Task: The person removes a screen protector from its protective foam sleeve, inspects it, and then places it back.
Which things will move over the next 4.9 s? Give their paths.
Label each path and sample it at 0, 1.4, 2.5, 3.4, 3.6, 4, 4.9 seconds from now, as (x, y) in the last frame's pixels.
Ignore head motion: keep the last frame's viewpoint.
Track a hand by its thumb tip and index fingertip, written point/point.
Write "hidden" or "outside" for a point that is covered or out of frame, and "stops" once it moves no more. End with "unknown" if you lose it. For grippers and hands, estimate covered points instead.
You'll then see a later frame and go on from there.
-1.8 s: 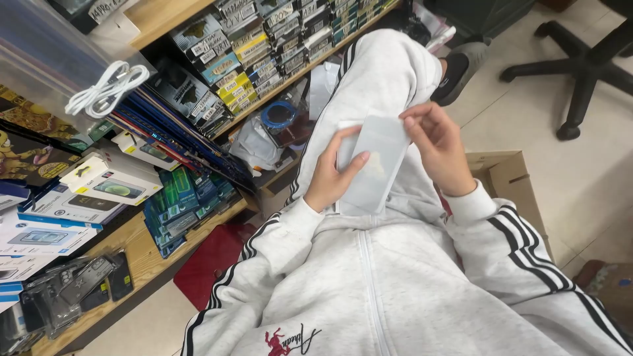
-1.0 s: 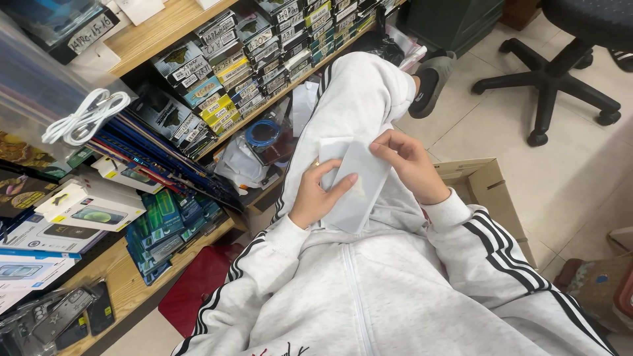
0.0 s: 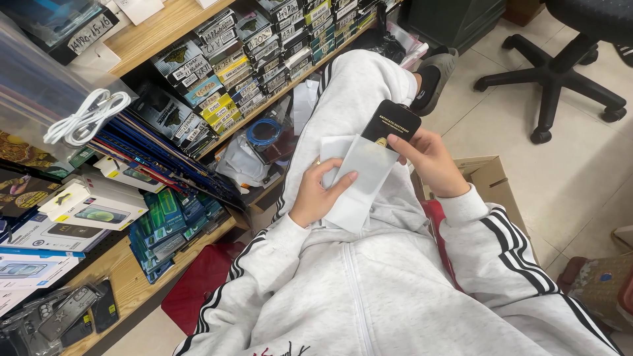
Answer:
black screen protector with gold print: (380, 144) (376, 129) stops
left hand: (358, 173)/(353, 169) (349, 165)/(351, 169) (352, 167)/(355, 169) (351, 165)/(354, 165) stops
right hand: (389, 136)/(388, 144) (366, 162)/(352, 135) (371, 166)/(358, 138) (384, 152)/(375, 119) (401, 134)/(409, 94) (373, 188)/(353, 150) (394, 139)/(406, 93)

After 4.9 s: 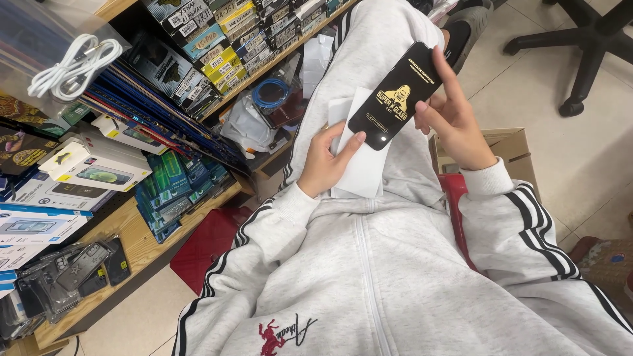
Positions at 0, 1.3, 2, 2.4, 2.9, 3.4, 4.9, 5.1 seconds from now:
right hand: (419, 105)/(438, 49) (419, 120)/(447, 56) (395, 185)/(365, 151) (416, 136)/(409, 87) (388, 171)/(373, 111) (408, 123)/(426, 55) (378, 168)/(367, 107) (373, 173)/(354, 126)

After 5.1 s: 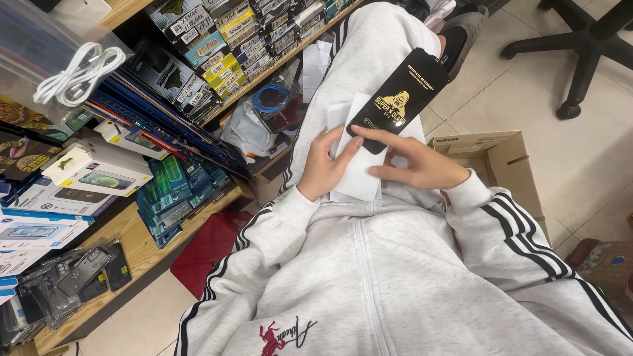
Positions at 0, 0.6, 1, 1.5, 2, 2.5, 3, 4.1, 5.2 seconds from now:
right hand: (372, 175)/(353, 129) (402, 119)/(430, 51) (368, 174)/(348, 127) (406, 101)/(438, 39) (368, 175)/(346, 130) (404, 110)/(437, 48) (377, 176)/(356, 133) (384, 182)/(361, 136) (392, 188)/(364, 142)

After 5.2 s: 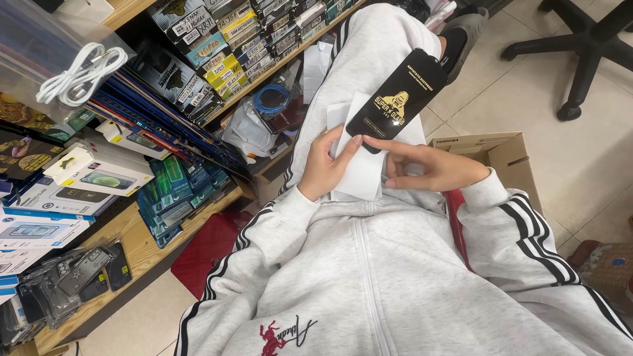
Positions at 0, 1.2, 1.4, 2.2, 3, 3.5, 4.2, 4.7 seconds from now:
black screen protector with gold print: (397, 101) (396, 100) (396, 101) (397, 100) (413, 99) (430, 83) (396, 112) (372, 145)
left hand: (364, 132)/(366, 140) (362, 133)/(365, 137) (364, 134)/(368, 137) (360, 137)/(364, 140) (352, 135)/(361, 141) (360, 137)/(368, 142) (362, 138)/(362, 154) (357, 136)/(363, 143)
right hand: (392, 188)/(365, 142) (395, 170)/(379, 113) (393, 183)/(365, 143) (435, 103)/(465, 55) (414, 113)/(413, 107) (427, 105)/(430, 92) (403, 123)/(429, 69) (386, 141)/(390, 95)

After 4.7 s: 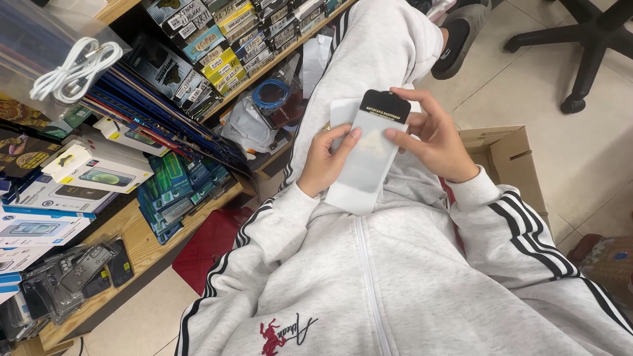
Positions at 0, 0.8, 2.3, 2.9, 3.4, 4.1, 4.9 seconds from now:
white foam sleeve: (366, 162) (504, 115) hidden hidden hidden hidden hidden
white foam sleeve: hidden (368, 152) (368, 151) (381, 129) (373, 150) (373, 152) (369, 145)
stack of sleeved screen protectors: (342, 119) (351, 120) (340, 126) (349, 149) (345, 121) stops
left hand: (358, 132)/(364, 139) (362, 131)/(375, 136) (369, 141)/(371, 127) (368, 135)/(349, 94) (365, 138)/(364, 128) (374, 149)/(369, 134) (371, 137)/(366, 130)
right hand: (387, 136)/(392, 89) (555, 92)/(554, 83) (446, 94)/(439, 90) (420, 92)/(415, 69) (406, 99)/(399, 106) (391, 106)/(386, 117) (519, 46)/(489, 50)

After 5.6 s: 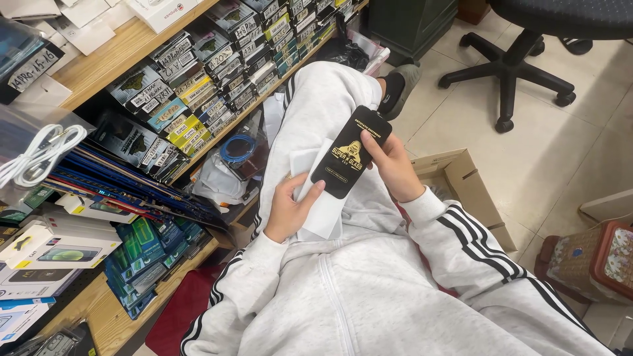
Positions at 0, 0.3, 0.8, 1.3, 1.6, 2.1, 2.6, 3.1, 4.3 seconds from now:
black screen protector with gold print: (351, 152) (346, 152) (345, 147) (344, 147) (345, 146) (343, 146) stops
right hand: (362, 132)/(355, 143) (357, 138)/(371, 101) (331, 183)/(309, 166) (349, 155)/(340, 119) (337, 190)/(313, 169) (350, 158)/(352, 109) (343, 182)/(323, 151) (350, 156)/(342, 110) (345, 202)/(317, 173)

